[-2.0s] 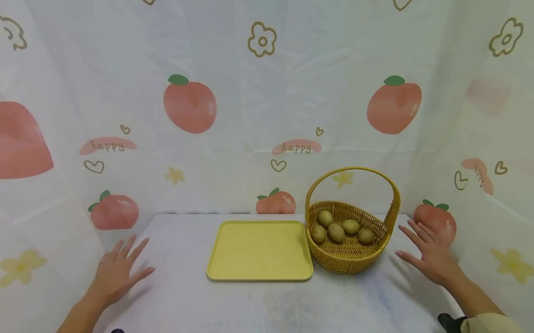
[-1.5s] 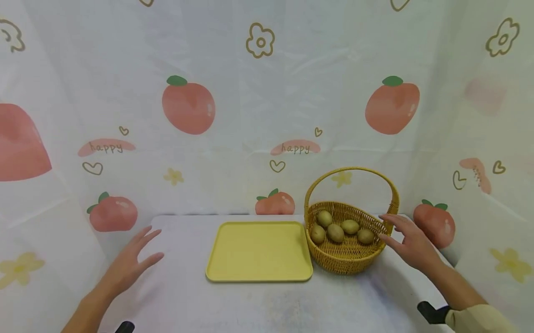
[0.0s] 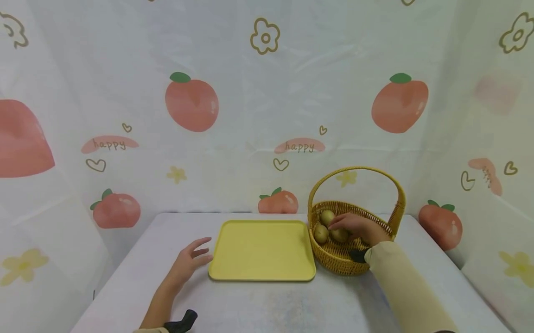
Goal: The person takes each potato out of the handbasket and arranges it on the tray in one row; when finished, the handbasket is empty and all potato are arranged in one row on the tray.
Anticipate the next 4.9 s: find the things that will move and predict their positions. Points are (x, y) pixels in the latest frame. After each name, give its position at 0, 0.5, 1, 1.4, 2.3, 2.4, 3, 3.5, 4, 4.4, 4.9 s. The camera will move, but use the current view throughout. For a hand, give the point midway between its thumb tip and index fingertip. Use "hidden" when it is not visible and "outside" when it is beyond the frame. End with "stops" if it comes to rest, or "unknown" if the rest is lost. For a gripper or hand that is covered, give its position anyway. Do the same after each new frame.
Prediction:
brown potato: (340, 234) (337, 233) (334, 222) (328, 220) (267, 228) (260, 232) (238, 248) (222, 253) (220, 257) stops
left hand: (207, 248) (211, 256) (212, 264) stops
right hand: (328, 231) (332, 235) (328, 225) (321, 224) (261, 231) (254, 236) (232, 251) (215, 257) (218, 257) (235, 258) (265, 249)

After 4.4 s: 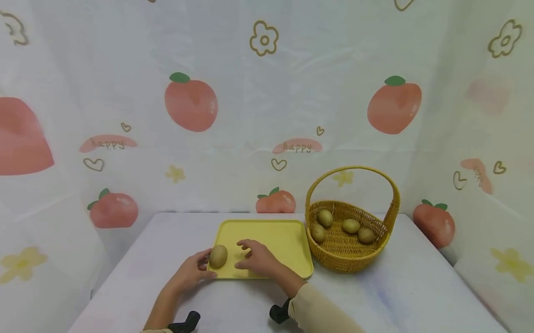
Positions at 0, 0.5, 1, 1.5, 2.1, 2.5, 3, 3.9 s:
brown potato: (317, 233) (317, 233) (317, 233) (317, 233) (317, 234) (316, 230) (317, 227) (298, 240)
right hand: (233, 257) (263, 247) (305, 219) (319, 214) (311, 230) (312, 232) (313, 230) (293, 245)

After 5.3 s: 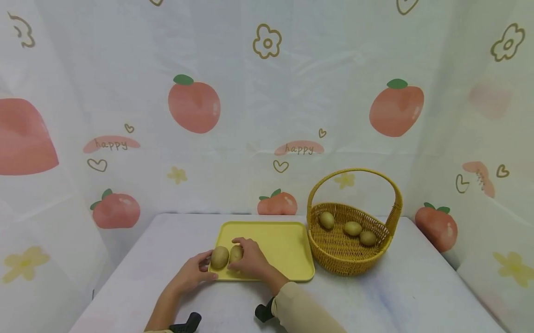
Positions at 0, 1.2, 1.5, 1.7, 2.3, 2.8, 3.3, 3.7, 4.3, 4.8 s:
brown potato: (326, 220) (326, 220) (326, 220) (326, 220) (326, 220) (325, 220) (323, 222) (324, 221) (322, 221) (310, 234)
right hand: (227, 257) (272, 239) (293, 228) (305, 222) (324, 211) (319, 216) (320, 227) (320, 223) (318, 223) (304, 237)

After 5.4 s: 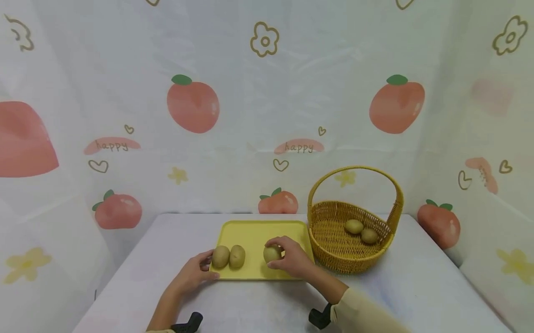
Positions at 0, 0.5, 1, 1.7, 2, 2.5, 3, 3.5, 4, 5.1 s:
brown potato: (272, 253) (256, 256) stops
brown potato: (354, 227) (354, 227) (354, 227) (354, 227) (354, 227) (354, 227) (354, 227) (352, 227) (342, 228) (331, 228)
right hand: (264, 258) (247, 258) (244, 258) (264, 247) (284, 235) (320, 219) (334, 213) (340, 220) (334, 228) (327, 230)

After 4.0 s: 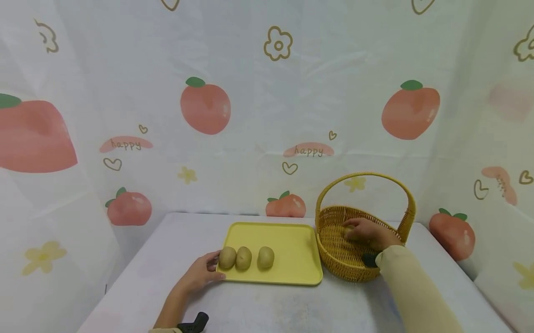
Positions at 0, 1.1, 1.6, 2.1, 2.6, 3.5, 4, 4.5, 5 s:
brown potato: (350, 234) (339, 233) (329, 236) (306, 247) (286, 254) (275, 260) stops
right hand: (342, 234) (335, 235) (326, 238) (300, 250) (282, 254) (271, 260) stops

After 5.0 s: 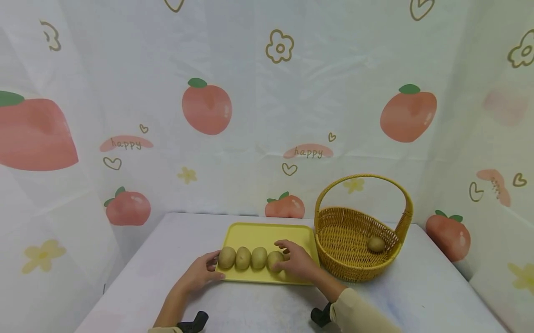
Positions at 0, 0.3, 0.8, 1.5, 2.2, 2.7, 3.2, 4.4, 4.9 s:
brown potato: (376, 244) (376, 244) (376, 244) (376, 244) (376, 244) (359, 243) (348, 237) (307, 248) (295, 259)
right hand: (271, 257) (280, 248) (317, 231) (348, 220) (356, 230) (344, 242) (341, 241) (296, 253) (287, 259)

